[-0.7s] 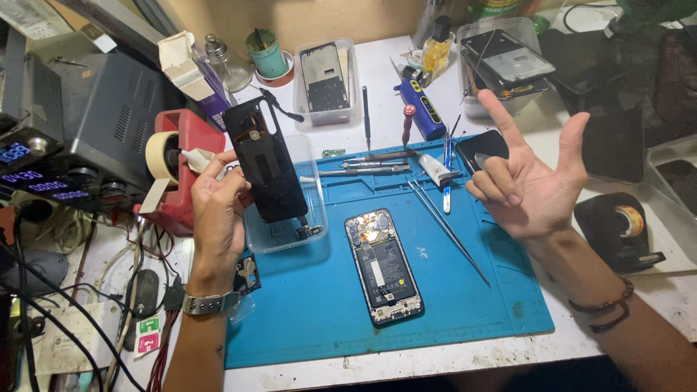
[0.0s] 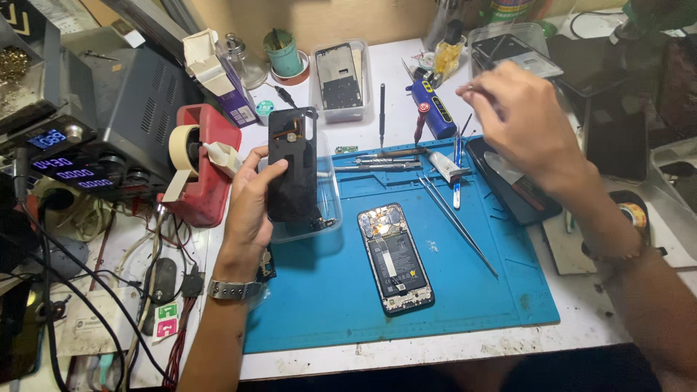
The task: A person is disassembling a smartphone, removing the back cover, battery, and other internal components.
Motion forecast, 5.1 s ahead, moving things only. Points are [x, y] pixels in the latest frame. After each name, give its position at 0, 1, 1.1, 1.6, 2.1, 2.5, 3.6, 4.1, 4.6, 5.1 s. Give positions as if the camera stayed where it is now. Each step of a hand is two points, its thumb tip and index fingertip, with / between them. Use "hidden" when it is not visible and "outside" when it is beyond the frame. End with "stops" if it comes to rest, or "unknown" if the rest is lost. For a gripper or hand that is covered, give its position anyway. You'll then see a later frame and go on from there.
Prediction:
black phone back cover: [292, 166] [295, 184] [298, 187] [320, 203] [332, 208] [331, 208] [331, 208] [330, 210] [330, 208] [326, 203]
blue electric glue remover tool: [433, 108] [437, 37] [455, 33] [445, 189] [449, 217] [449, 215] [443, 221] [441, 228] stops
left hand: [286, 162]/[278, 153] [296, 180]/[316, 165] [298, 181]/[321, 154] [322, 200]/[349, 174] [339, 205]/[360, 196] [346, 202]/[346, 192] [346, 201]/[344, 187] [334, 210]/[357, 187] [333, 209]/[359, 182] [329, 200]/[349, 173]
right hand: [465, 96]/[461, 95] [422, 59]/[463, 58] [445, 63]/[479, 47] [439, 195]/[429, 196] [433, 225]/[431, 201] [435, 223]/[435, 199] [426, 231]/[425, 205] [431, 239]/[422, 208] stops

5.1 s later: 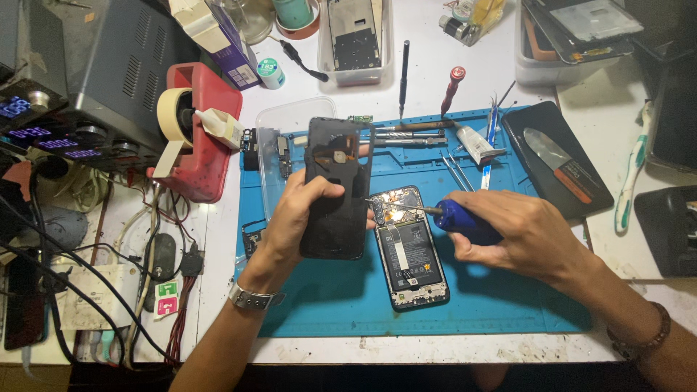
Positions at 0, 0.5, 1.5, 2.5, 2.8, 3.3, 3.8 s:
black phone back cover: [337, 188] [334, 150] [254, 132] [336, 157] stops
blue electric glue remover tool: [467, 222] [473, 214] [486, 193] [472, 216] [476, 217] [470, 223] [470, 228]
left hand: [340, 187]/[365, 152] [330, 162]/[339, 160] [270, 148]/[267, 119] [346, 172]/[343, 139] [358, 177]/[357, 147] [357, 180]/[357, 148] [354, 177]/[352, 144]
right hand: [456, 238]/[449, 202] [458, 232]/[458, 191] [456, 213]/[470, 192] [459, 234]/[451, 196] [461, 235]/[454, 196] [460, 238]/[450, 205] [459, 244]/[451, 208]

